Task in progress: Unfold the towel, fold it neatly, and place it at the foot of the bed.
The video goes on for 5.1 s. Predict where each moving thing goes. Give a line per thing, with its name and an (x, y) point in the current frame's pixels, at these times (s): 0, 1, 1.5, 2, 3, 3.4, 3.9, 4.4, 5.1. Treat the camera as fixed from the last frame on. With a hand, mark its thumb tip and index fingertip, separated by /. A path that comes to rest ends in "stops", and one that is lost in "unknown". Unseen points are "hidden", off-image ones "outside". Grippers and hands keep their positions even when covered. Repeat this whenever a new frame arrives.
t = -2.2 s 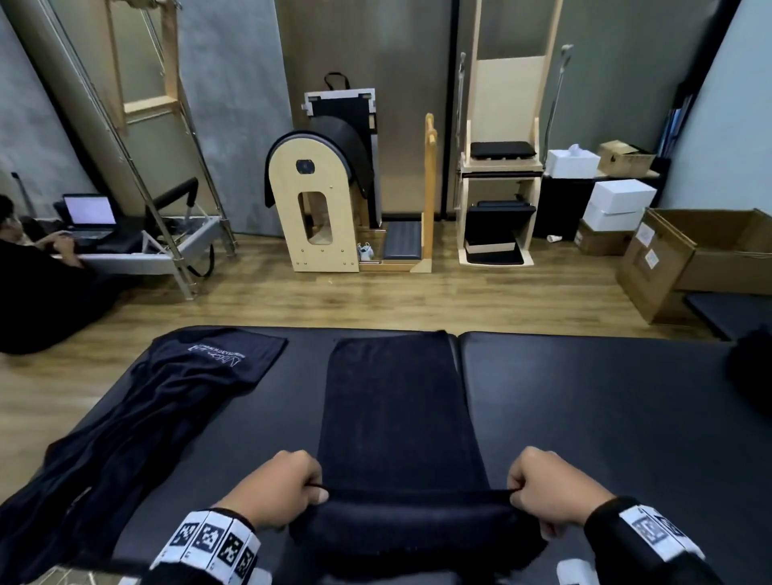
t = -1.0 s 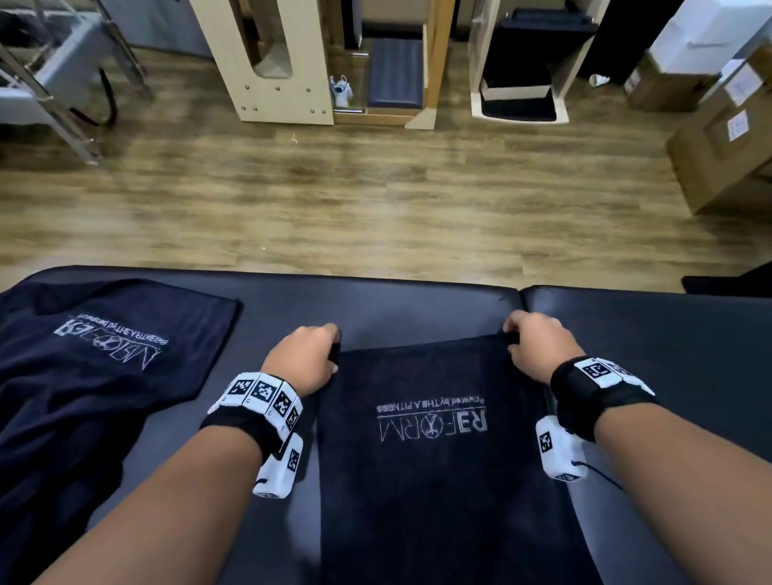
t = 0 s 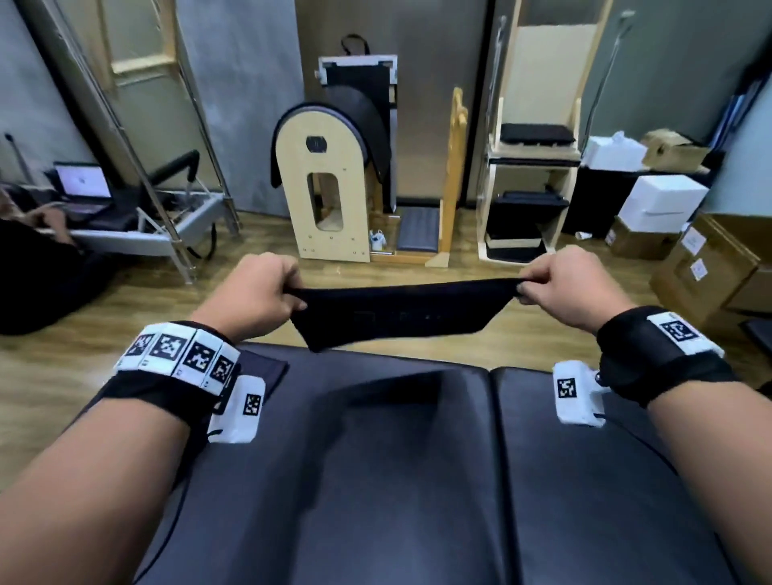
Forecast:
navy towel with white logo: (404, 311) (413, 517) (412, 524) (382, 498) (408, 518) (404, 491) (405, 467) (440, 514) outside
left hand: (299, 312)/(293, 304) (307, 487)/(309, 482) (320, 495)/(327, 492) (297, 561)/(297, 548) outside (370, 525)/(373, 516) (387, 464)/(363, 468) (429, 504)/(417, 501) outside
right hand: (526, 293)/(522, 302) (493, 450)/(491, 454) (494, 504)/(500, 492) (440, 477)/(441, 448) outside (453, 510)/(437, 493) (432, 458)/(447, 459) (485, 516)/(491, 517) outside

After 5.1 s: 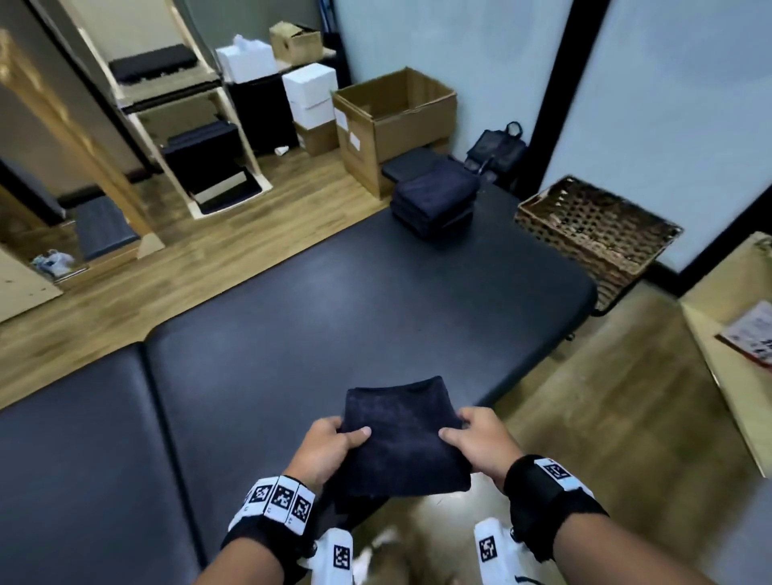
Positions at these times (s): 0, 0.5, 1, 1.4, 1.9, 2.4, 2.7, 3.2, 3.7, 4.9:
navy towel with white logo: (402, 437) (465, 345) (482, 280) (462, 262) (458, 268) (460, 257) (460, 257) hidden hidden hidden
left hand: (372, 432)/(369, 435) (452, 316)/(448, 319) (472, 252)/(472, 254) (477, 247)/(459, 237) (478, 275)/(451, 262) (508, 416)/(499, 428) outside outside outside outside
right hand: (442, 436)/(443, 437) (513, 315)/(513, 314) (519, 236)/(517, 237) (510, 231)/(490, 219) (510, 240)/(487, 226) (512, 323)/(507, 325) (511, 391)/(503, 385) (470, 510)/(450, 499) outside outside

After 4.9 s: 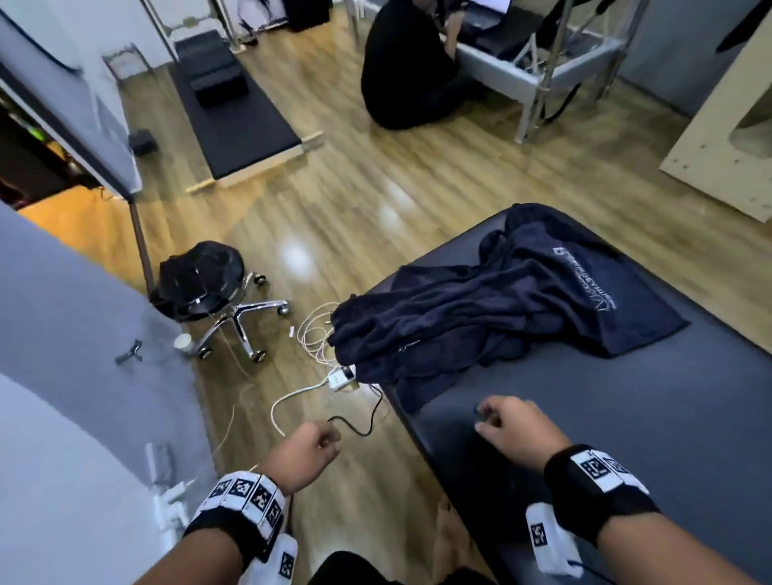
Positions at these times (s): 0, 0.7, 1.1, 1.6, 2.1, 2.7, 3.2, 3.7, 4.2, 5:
navy towel with white logo: (519, 302) (491, 309) (527, 312) (600, 393) outside outside outside outside outside outside
left hand: (339, 445)/(343, 443) (399, 302)/(385, 302) (486, 345)/(509, 346) (623, 416)/(628, 410) outside outside outside unknown
right hand: (476, 419)/(477, 411) (459, 383)/(461, 336) (508, 377)/(519, 298) (746, 523)/outside outside outside outside unknown

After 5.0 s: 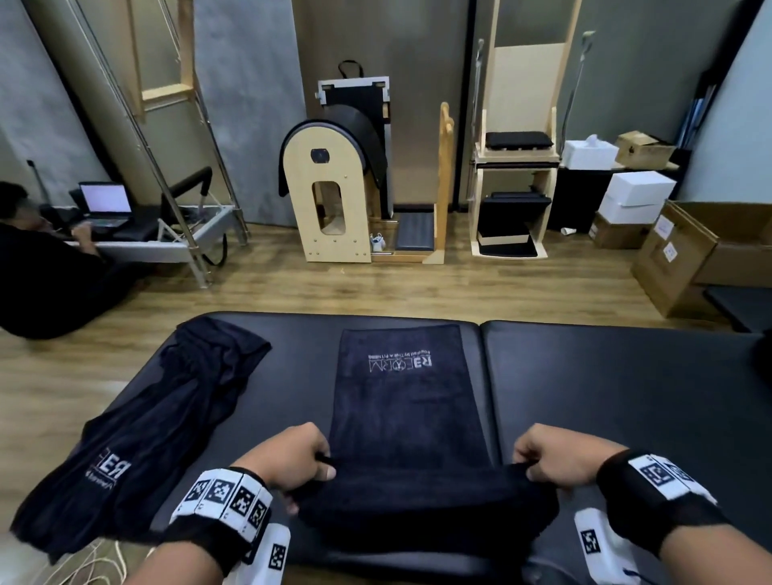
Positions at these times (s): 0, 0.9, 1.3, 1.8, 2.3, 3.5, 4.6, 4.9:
navy towel with white logo: (413, 440) (404, 410) (405, 418) (402, 406) (391, 215) (410, 405) (421, 451) (421, 454)
left hand: (331, 470)/(320, 476) (345, 351)/(344, 353) (346, 360)/(344, 360) (337, 343)/(338, 342) (301, 217)/(304, 217) (339, 374)/(346, 374) (371, 516)/(363, 512) (374, 544)/(376, 513)
right hand: (536, 469)/(528, 477) (465, 351)/(461, 350) (461, 362)/(458, 360) (467, 346)/(466, 347) (484, 216)/(478, 202) (472, 369)/(471, 365) (447, 470)/(439, 462) (438, 548)/(443, 514)

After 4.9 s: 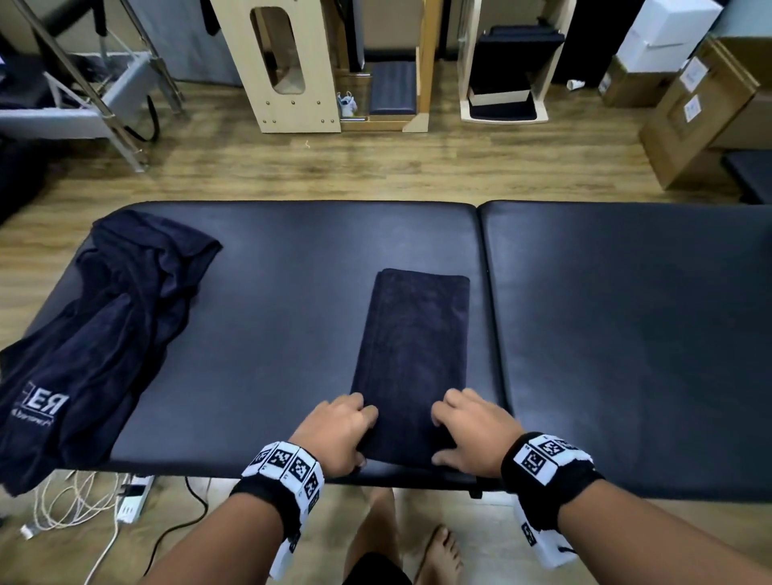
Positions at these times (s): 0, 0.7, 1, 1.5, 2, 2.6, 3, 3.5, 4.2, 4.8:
navy towel with white logo: (413, 365) (415, 318) (420, 299) (416, 306) (451, 336) (750, 483) outside outside outside outside
left hand: (363, 460)/(364, 429) (373, 324)/(375, 321) (386, 255)/(376, 253) (388, 302)/(367, 301) (419, 326)/(403, 322) (690, 435)/(682, 426) outside outside outside outside
right hand: (433, 462)/(438, 426) (464, 325)/(460, 324) (465, 255)/(474, 272) (462, 288)/(467, 308) (482, 345)/(488, 339) outside outside outside outside outside

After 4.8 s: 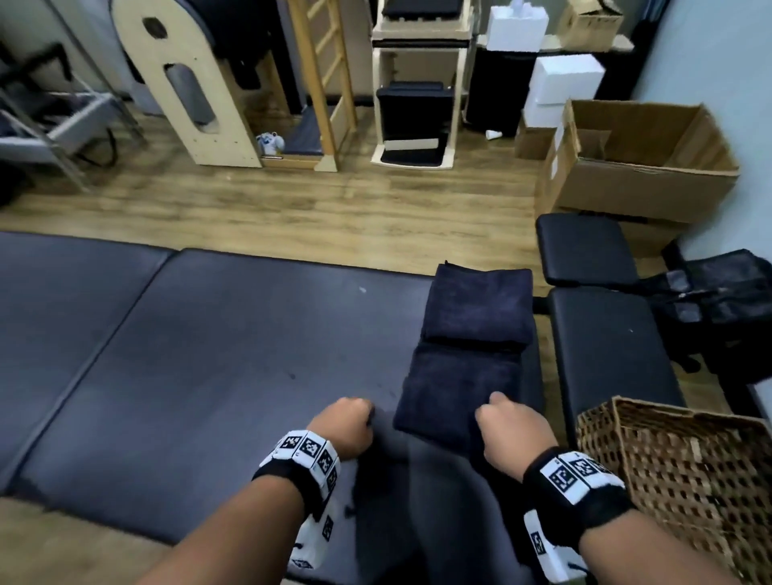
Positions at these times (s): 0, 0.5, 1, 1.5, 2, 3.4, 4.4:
left hand: (363, 424)/(370, 422) outside outside outside outside outside outside
right hand: (493, 432)/(487, 429) (321, 529)/(334, 517) outside outside outside outside outside

